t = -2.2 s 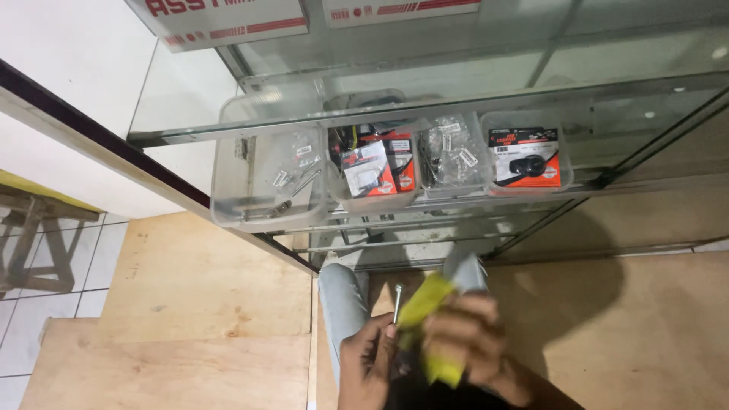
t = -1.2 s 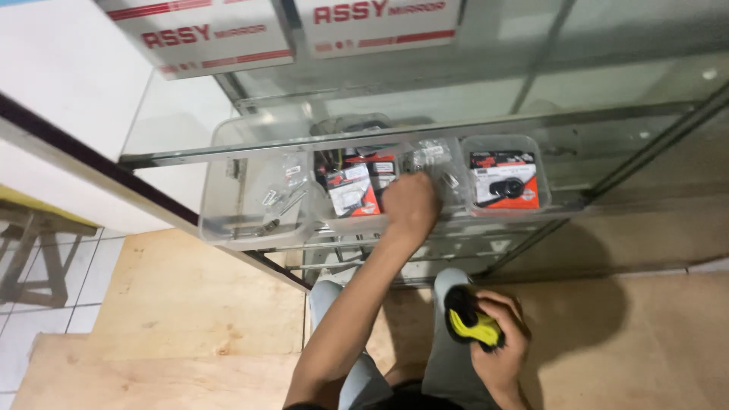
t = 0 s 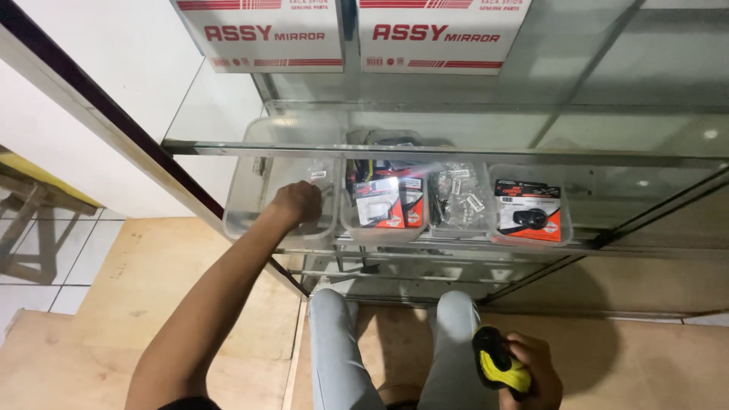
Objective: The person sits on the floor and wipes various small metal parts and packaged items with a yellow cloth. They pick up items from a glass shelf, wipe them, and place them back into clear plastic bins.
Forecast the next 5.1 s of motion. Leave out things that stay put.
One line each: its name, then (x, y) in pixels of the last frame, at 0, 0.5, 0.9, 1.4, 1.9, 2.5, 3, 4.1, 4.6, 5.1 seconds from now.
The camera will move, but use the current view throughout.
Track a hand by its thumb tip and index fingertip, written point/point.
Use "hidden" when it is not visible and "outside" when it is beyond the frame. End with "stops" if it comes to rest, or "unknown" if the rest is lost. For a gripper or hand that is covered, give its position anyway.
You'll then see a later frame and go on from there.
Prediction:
yellow and black cloth: (500, 362) (501, 360) (410, 386) (410, 386) (410, 383) (415, 385) (418, 379) (438, 323) (449, 315) (431, 330)
long silver bolt: (312, 234) (306, 254) (405, 333) (409, 335) (405, 336) hidden hidden (401, 365) (403, 374) (398, 365)
left hand: (309, 205)/(305, 204) (303, 274)/(317, 266) (397, 385)/(408, 370) (396, 380)/(407, 377) (399, 388)/(407, 380) (393, 387)/(407, 398) (378, 382)/(390, 383) (394, 380)/(393, 407) (400, 386)/(398, 403) (395, 376)/(396, 386)
right hand: (501, 383)/(504, 350) (499, 378)/(500, 345) (403, 408)/(407, 409) (397, 395)/(404, 403) (400, 394)/(406, 402) (403, 395)/(414, 403) (397, 389)/(412, 398) (429, 339)/(438, 336) (445, 331)/(449, 326) (421, 343)/(429, 336)

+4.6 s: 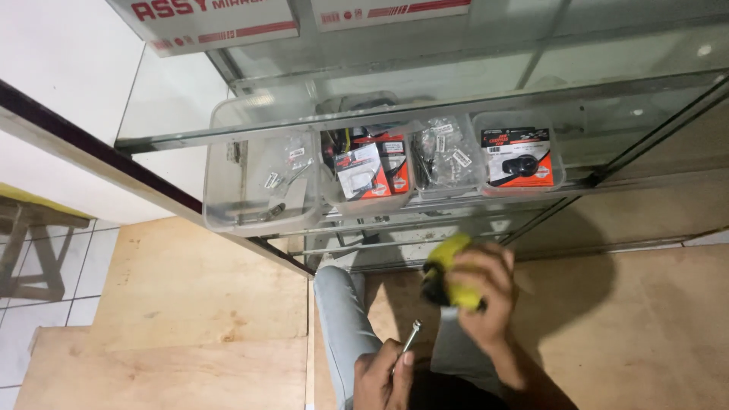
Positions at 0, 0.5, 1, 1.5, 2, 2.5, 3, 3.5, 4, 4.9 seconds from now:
yellow and black cloth: (449, 276) (432, 293) (447, 274) (454, 281) (449, 295) (449, 310) (421, 334) (418, 350) (429, 345) (432, 313)
long silver bolt: (410, 338) (404, 331) (406, 337) (405, 331) (402, 319) (395, 320) (394, 315) hidden hidden (418, 348)
left hand: (407, 351)/(408, 367) (402, 342)/(404, 351) (392, 348)/(400, 377) (389, 346)/(386, 373) (402, 338)/(405, 361) (398, 337)/(401, 348) (397, 338)/(398, 337) (396, 343)/(407, 352) (390, 351)/(397, 360) (410, 358)/(400, 377)
right hand: (447, 291)/(450, 286) (424, 306)/(431, 299) (443, 291)/(446, 285) (444, 307)/(453, 295) (442, 305)/(450, 303) (444, 325)/(453, 318) (417, 344)/(425, 339) (416, 359)/(427, 356) (417, 359)/(428, 359) (432, 343)/(426, 294)

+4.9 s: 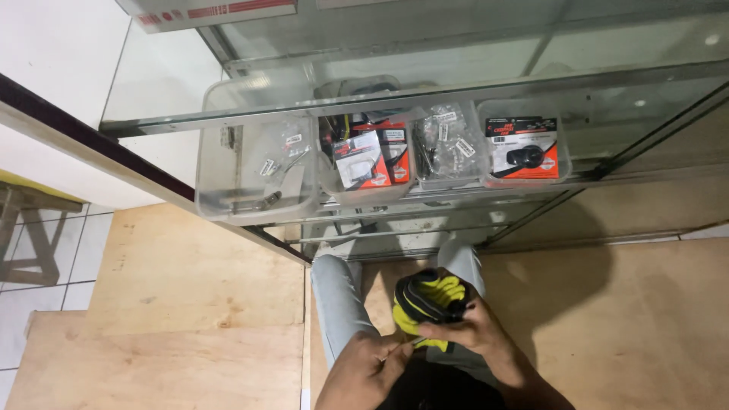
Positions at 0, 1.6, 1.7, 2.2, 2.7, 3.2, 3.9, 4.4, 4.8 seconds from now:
yellow and black cloth: (429, 305) (413, 332) (408, 337) (434, 280) (444, 284) (411, 338) (432, 311) (415, 335) (412, 339)
long silver bolt: (415, 342) (388, 308) (391, 311) (405, 323) (394, 316) (396, 315) (399, 312) (405, 313) (409, 314)
left hand: (405, 351)/(396, 370) (385, 328)/(394, 323) (399, 345)/(407, 334) (392, 333)/(403, 353) (389, 328)/(400, 339) (396, 341)/(393, 338) (398, 334)/(398, 339) (387, 330)/(400, 352) (385, 326)/(400, 344)
right hand: (429, 336)/(424, 286) (435, 282)/(458, 305) (396, 344)/(407, 346) (420, 296)/(435, 293) (426, 290)/(443, 286) (407, 344)/(419, 342) (417, 324)/(432, 318) (404, 335)/(418, 340) (401, 357)/(415, 358)

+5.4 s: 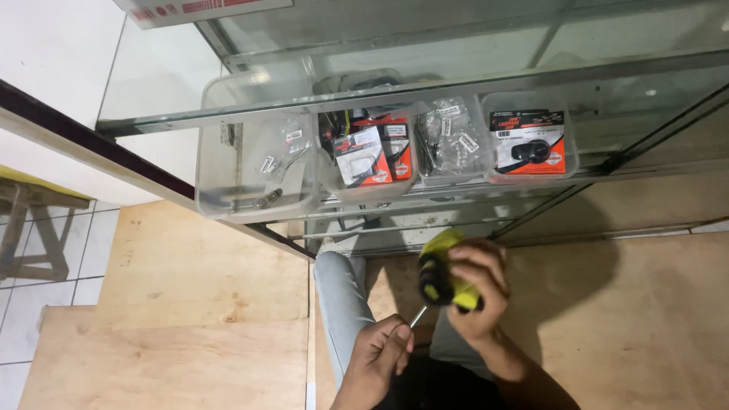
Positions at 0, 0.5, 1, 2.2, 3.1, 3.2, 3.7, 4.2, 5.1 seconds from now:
yellow and black cloth: (444, 273) (442, 290) (413, 338) (465, 273) (509, 283) (508, 284) (504, 288) (496, 288) (419, 344)
long silver bolt: (417, 318) (398, 301) hidden (392, 281) hidden hidden hidden hidden hidden
small clear bag of metal parts: (269, 164) (269, 164) (269, 164) (269, 164) (269, 164) (269, 164) (295, 210) (320, 254) (400, 303)
left hand: (405, 328)/(408, 349) (391, 319)/(399, 328) (394, 333)/(398, 318) (385, 298)/(388, 293) (363, 211)/(356, 202) (308, 194)/(307, 190) (282, 157)/(274, 150) (323, 267)/(311, 248) (396, 338)/(398, 292)
right hand: (439, 290)/(447, 283) (438, 309)/(442, 293) (406, 347)/(418, 341) (466, 276)/(468, 261) (512, 299)/(514, 266) (510, 298)/(510, 268) (508, 297)/(504, 272) (496, 293)/(494, 275) (417, 364)/(414, 355)

